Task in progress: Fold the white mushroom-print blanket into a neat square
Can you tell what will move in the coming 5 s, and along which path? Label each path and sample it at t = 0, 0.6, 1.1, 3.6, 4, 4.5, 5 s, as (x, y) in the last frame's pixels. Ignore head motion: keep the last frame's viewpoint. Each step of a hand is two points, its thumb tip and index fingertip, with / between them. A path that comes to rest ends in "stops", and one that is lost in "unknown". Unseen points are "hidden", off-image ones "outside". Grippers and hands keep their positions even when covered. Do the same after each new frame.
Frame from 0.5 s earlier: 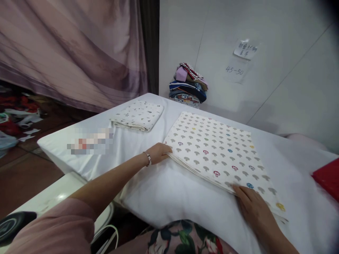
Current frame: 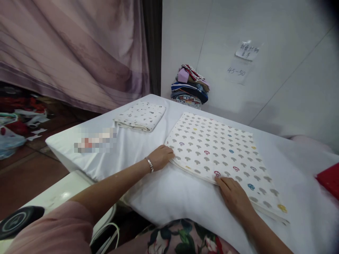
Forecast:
white mushroom-print blanket: (221, 152) (221, 153) (220, 156) (232, 104) (214, 130) (209, 137) (212, 134)
left hand: (170, 158)/(174, 158) (183, 164)/(187, 162) (187, 175)/(194, 170) (183, 90)/(185, 90) (173, 125)/(175, 125) (168, 136)/(171, 135) (169, 134)/(171, 133)
right hand: (224, 187)/(215, 178) (209, 181)/(202, 173) (193, 178)/(195, 167) (285, 113)/(282, 110) (254, 146)/(250, 142) (248, 158)/(245, 153) (247, 165)/(250, 157)

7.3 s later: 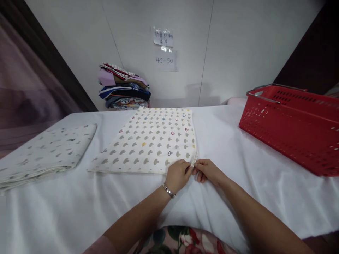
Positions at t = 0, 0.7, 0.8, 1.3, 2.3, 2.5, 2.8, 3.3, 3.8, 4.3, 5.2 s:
left hand: (191, 167)/(191, 171) (189, 170)/(192, 166) (188, 170)/(191, 165) (191, 171)/(192, 168) (186, 166)/(190, 158) (184, 163)/(188, 155) (187, 168)/(194, 159) (189, 168)/(192, 159) (189, 170)/(193, 159) (190, 172)/(196, 160) (149, 170)/(153, 169)

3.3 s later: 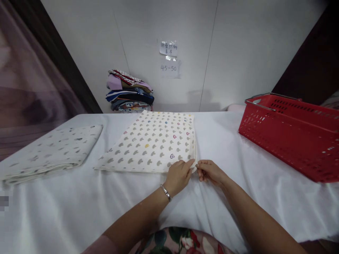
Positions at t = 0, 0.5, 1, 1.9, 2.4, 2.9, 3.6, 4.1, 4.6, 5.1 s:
left hand: (190, 169)/(193, 160) (190, 170)/(195, 160) (191, 173)/(197, 162) (152, 170)/(156, 169) (151, 177)/(152, 178) (156, 172)/(159, 171) (154, 176)/(157, 177) (155, 176)/(158, 177) (155, 176)/(158, 177) (156, 176)/(157, 173)
right hand: (196, 165)/(199, 170) (196, 163)/(197, 169) (192, 164)/(192, 170) (193, 167)/(195, 171) (194, 165)/(195, 173) (194, 166)/(195, 171) (194, 167)/(196, 172) (193, 169)/(196, 159) (181, 176)/(179, 180) (167, 174)/(169, 181)

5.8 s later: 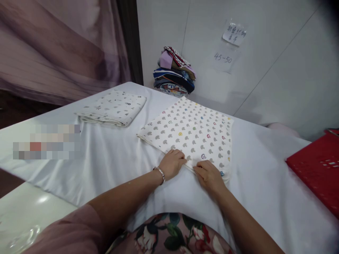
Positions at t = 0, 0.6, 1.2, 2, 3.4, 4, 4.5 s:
right hand: (198, 170)/(192, 171) (197, 171)/(192, 170) (196, 173)/(191, 173) (194, 164)/(191, 163) (200, 163)/(195, 159) (195, 166)/(190, 164) (197, 157)/(194, 158)

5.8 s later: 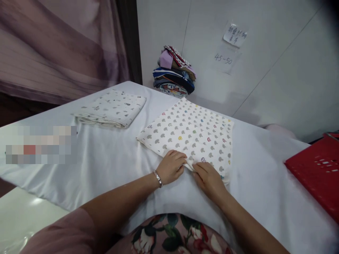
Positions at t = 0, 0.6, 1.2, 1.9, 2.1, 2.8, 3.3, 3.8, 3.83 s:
white mushroom-print blanket: (192, 137) (193, 137) (193, 137) (196, 141) stops
left hand: (183, 167)/(186, 165) (183, 169)/(186, 168) (183, 169)/(189, 167) (183, 172)/(185, 170) (182, 170)/(184, 170) (134, 145)/(138, 137) (139, 136)/(142, 135) (133, 139)/(134, 138) (133, 139)/(135, 138)

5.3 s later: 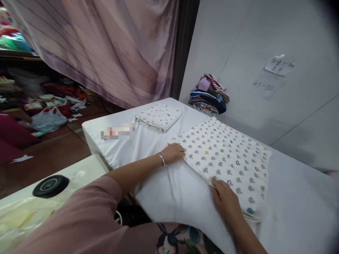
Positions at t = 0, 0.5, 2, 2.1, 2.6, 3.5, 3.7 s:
white mushroom-print blanket: (225, 159) (225, 159) (225, 159) (225, 158) (221, 160) (231, 154) (234, 148)
left hand: (183, 156)/(184, 157) (184, 151)/(184, 153) (189, 160)/(188, 162) (190, 159)/(188, 162) (182, 161)/(181, 164) (192, 145)/(195, 146) (196, 148)/(198, 150)
right hand: (214, 188)/(211, 183) (214, 188)/(211, 183) (216, 187)/(212, 183) (217, 187)/(213, 183) (215, 189)/(210, 184) (228, 172)/(224, 170) (243, 166)/(238, 164)

